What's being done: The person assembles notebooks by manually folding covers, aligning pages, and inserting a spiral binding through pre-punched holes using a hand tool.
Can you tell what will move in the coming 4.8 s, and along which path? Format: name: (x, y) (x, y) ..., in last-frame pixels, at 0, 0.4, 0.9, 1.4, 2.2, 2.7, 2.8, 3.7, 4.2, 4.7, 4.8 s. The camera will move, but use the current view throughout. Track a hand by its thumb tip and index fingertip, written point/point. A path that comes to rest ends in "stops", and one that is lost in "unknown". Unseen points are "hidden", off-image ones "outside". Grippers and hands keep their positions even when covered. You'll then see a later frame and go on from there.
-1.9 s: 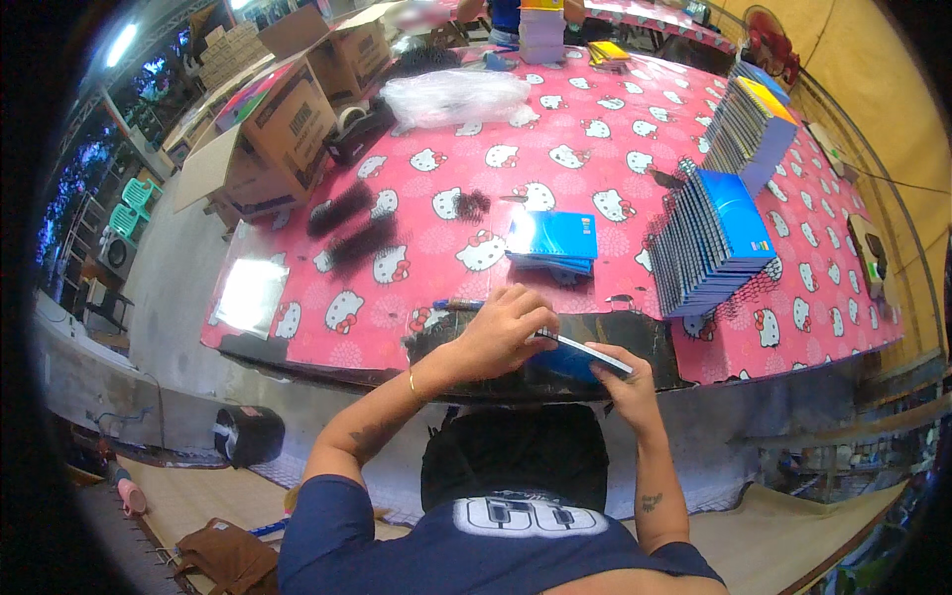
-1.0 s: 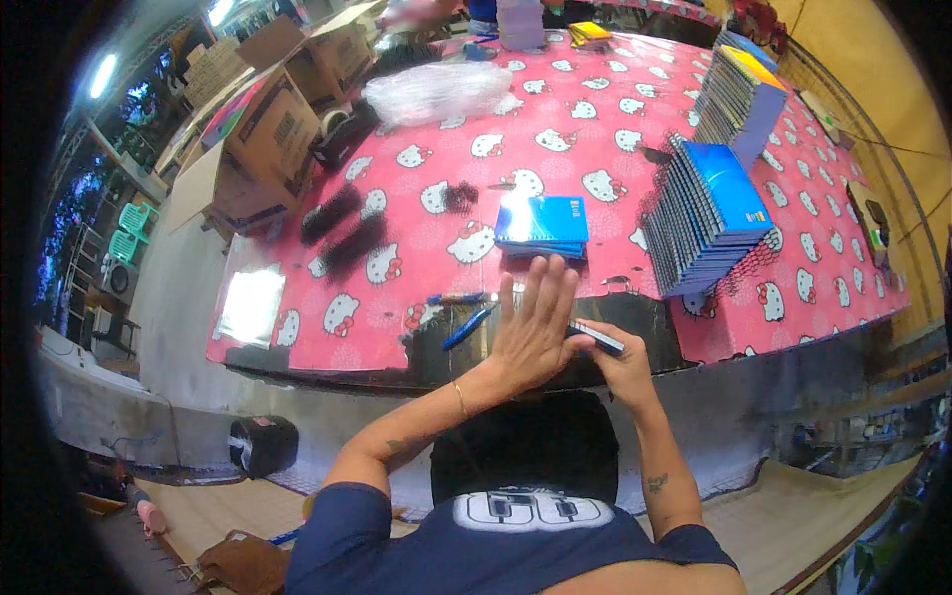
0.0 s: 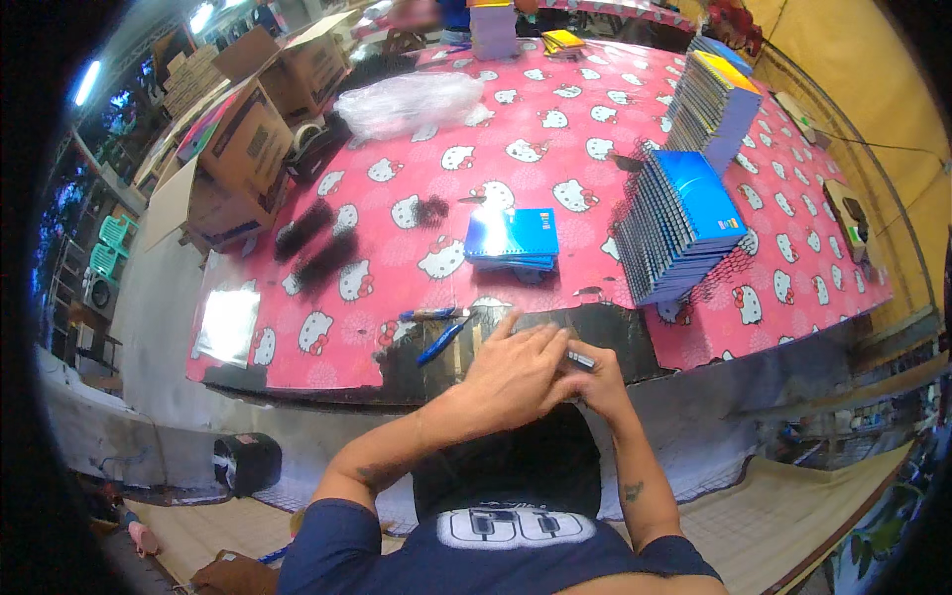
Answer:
blue notebook: (580, 360) (573, 354) (523, 329) (540, 325) (535, 338) (537, 344) (536, 342) (719, 192) (696, 184) stops
blue-handled pliers: (445, 338) (445, 338) (445, 338) (445, 338) (462, 349) (503, 366) (497, 366) (438, 357) (394, 349) stops
black spiral coil: (571, 356) (564, 351) (546, 321) (548, 319) (542, 317) (539, 321) (539, 319) (740, 168) hidden hidden hidden
left hand: (579, 385)/(567, 323) (560, 367)/(558, 337) (571, 399)/(564, 340) (564, 374)/(543, 321) (461, 330)/(471, 321) (499, 344)/(521, 351) (505, 349)/(514, 339) (708, 173)/(745, 111) (676, 127)/(662, 97) (496, 273)/(512, 256) (500, 278)/(516, 260)
right hand: (552, 369)/(550, 344) (571, 363)/(571, 345) (570, 360)/(569, 343) (556, 376)/(564, 351) (548, 330)/(551, 313) (548, 333)/(550, 319) (548, 334)/(549, 319) (783, 197)/(808, 152) (718, 191)/(736, 170) (640, 255)/(660, 214) (604, 297)/(627, 250)

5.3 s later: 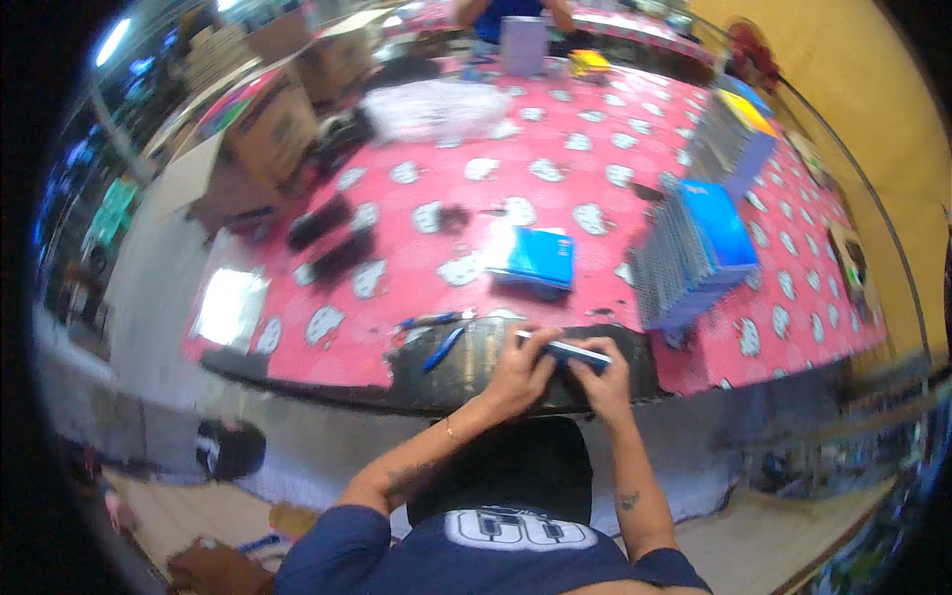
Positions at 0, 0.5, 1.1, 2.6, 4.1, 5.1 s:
black spiral coil: hidden hidden (383, 259) (529, 331) (553, 342) (554, 344)
left hand: (550, 361)/(555, 331) (366, 257)/(358, 247) (405, 270)/(404, 246) (542, 373)/(533, 325) (562, 413)/(556, 356) (586, 419)/(582, 357)

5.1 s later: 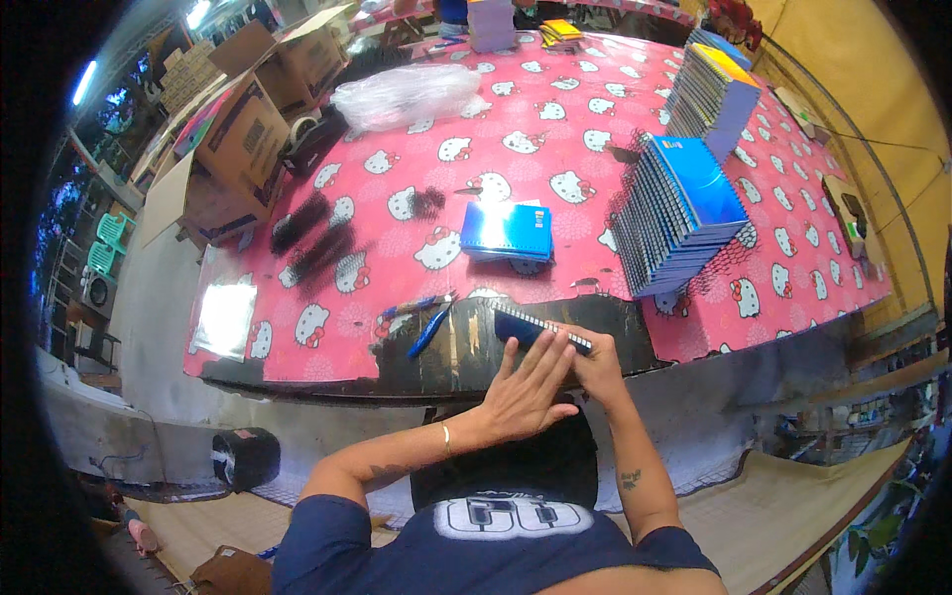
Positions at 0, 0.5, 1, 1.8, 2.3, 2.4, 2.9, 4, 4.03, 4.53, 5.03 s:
blue notebook: (533, 332) (565, 377) (550, 325) (545, 328) (706, 146) (699, 178) stops
blue notebook: (506, 229) (506, 229) (506, 229) (506, 229) (506, 229) (506, 229) (506, 229) (560, 329) stops
blue-handled pliers: (431, 327) (431, 327) (483, 340) (468, 317) (455, 326) (453, 327) (440, 337) stops
black spiral coil: (535, 320) (585, 333) (557, 309) (551, 312) (660, 135) hidden hidden hidden hidden hidden hidden
black spiral coil: hidden hidden hidden hidden hidden hidden hidden (350, 263) (350, 263) (496, 300) (478, 306)
left hand: (577, 395)/(566, 331) (572, 337)/(566, 323) (479, 336)/(487, 323) (491, 331)/(497, 301) (685, 169)/(667, 129) (697, 181)/(676, 155) (548, 209)/(544, 185) (365, 271)/(360, 257) (358, 273)/(353, 258) (521, 330)/(520, 288) (491, 322)/(483, 307)
right hand: (557, 346)/(554, 326) (586, 355)/(587, 324) (559, 323)/(564, 308) (558, 322)/(565, 303) (746, 219)/(744, 197) (745, 221)/(740, 199) (780, 278)/(785, 253) (577, 337)/(593, 321) (574, 337)/(589, 321) (568, 340)/(568, 323) (567, 342)/(562, 326)

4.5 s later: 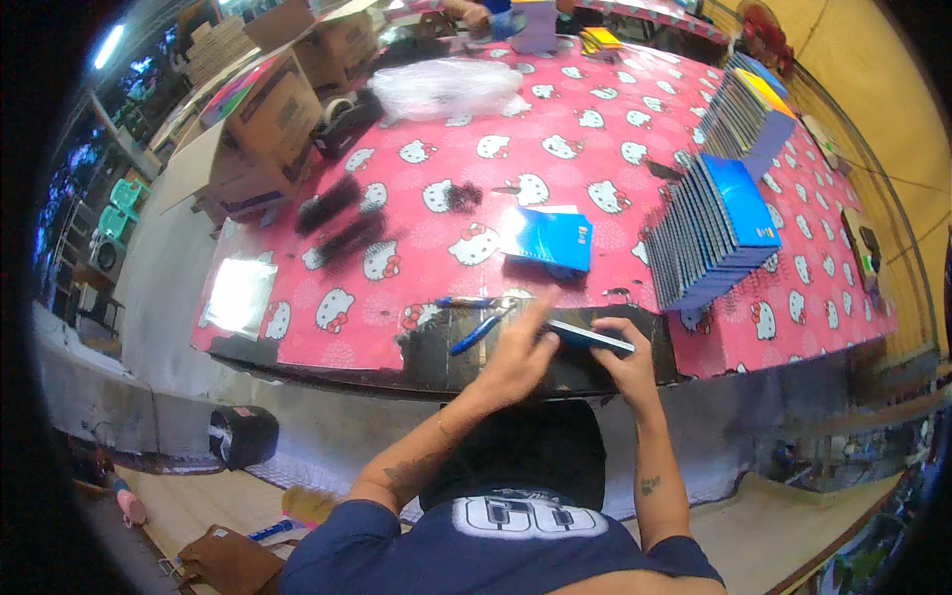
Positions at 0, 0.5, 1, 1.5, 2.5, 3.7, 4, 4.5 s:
black spiral coil: (530, 302) (511, 306) (523, 307) (533, 311) (525, 322) (554, 312) (561, 314) (544, 331)
left hand: (552, 334)/(555, 292) (524, 323)/(516, 308) (531, 325)/(528, 318) (543, 330)/(553, 305) (535, 323)/(539, 324) (567, 334)/(559, 284) (572, 332)/(560, 273) (559, 355)/(557, 322)

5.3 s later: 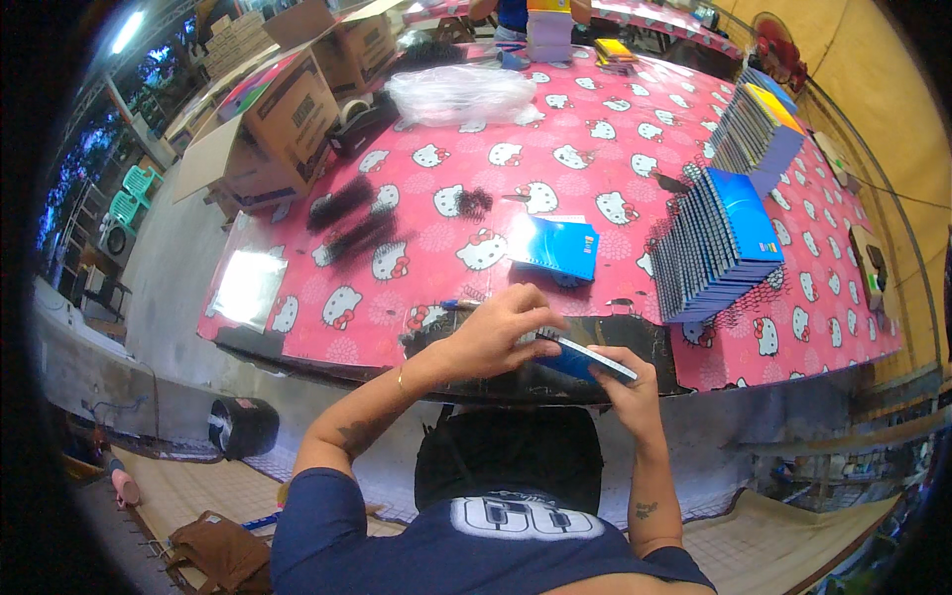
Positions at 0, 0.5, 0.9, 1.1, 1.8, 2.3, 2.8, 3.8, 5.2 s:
blue notebook: (580, 360) (589, 362) (582, 352) (598, 361) (599, 368) (590, 351) (592, 358) (573, 343) (758, 219)
blue-handled pliers: (483, 338) (483, 338) (483, 338) (483, 338) (483, 338) (483, 338) (483, 338) (536, 364) hidden
black spiral coil: (541, 333) (564, 333) (571, 335) (585, 349) (593, 363) (600, 341) (589, 347) (575, 327) hidden
left hand: (553, 351)/(562, 327) (575, 348)/(553, 278) (574, 422)/(571, 360) (581, 383)/(581, 325) (601, 389)/(602, 322) (591, 377)/(577, 320) (576, 360)/(599, 338) (524, 351)/(549, 351) (755, 184)/(746, 164)
right hand: (591, 368)/(590, 350) (585, 363)/(585, 345) (591, 361)/(589, 339) (584, 364)/(580, 346) (577, 375)/(573, 352) (578, 365)/(590, 335) (610, 362)/(609, 325) (585, 342)/(590, 330) (796, 203)/(799, 198)

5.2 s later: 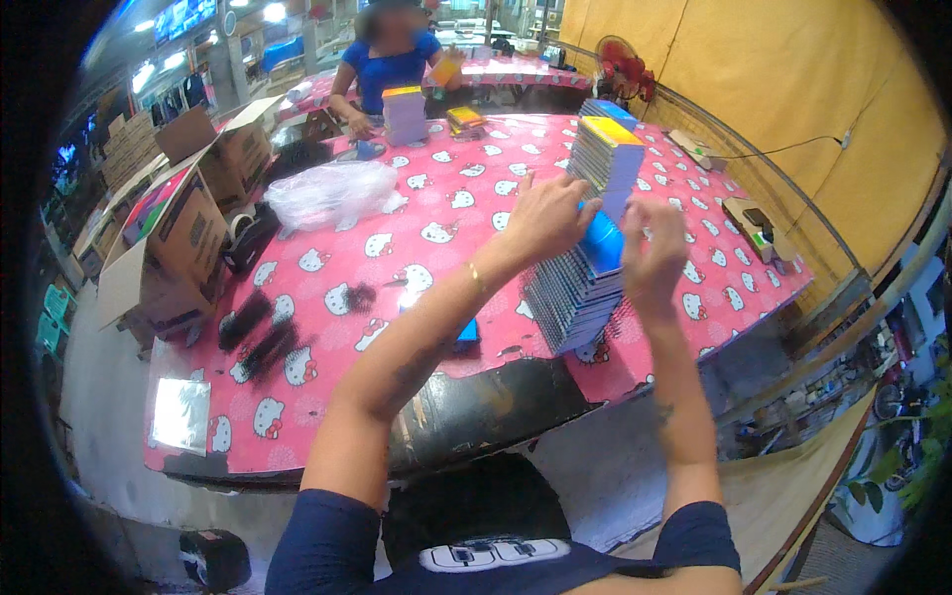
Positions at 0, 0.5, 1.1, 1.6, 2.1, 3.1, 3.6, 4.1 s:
blue notebook: (464, 329) (464, 329) (511, 392) (484, 407) (488, 396) (483, 394) (486, 398) (495, 393)
black spiral coil: hidden hidden hidden hidden (280, 338) (419, 385) (438, 385) (460, 371)
left hand: (594, 207)/(584, 192) (519, 235)/(515, 219) (487, 396)/(495, 369) (299, 346)/(294, 342) (299, 342)/(293, 338) (432, 400)/(430, 385) (447, 395)/(444, 384) (488, 432)/(457, 384)
right hand: (631, 211)/(635, 205) (583, 248)/(587, 240) (507, 402)/(518, 373) (499, 406)/(505, 390) (502, 401)/(495, 387) (500, 400)/(494, 386) (500, 405)/(494, 391) (504, 397)/(501, 381)

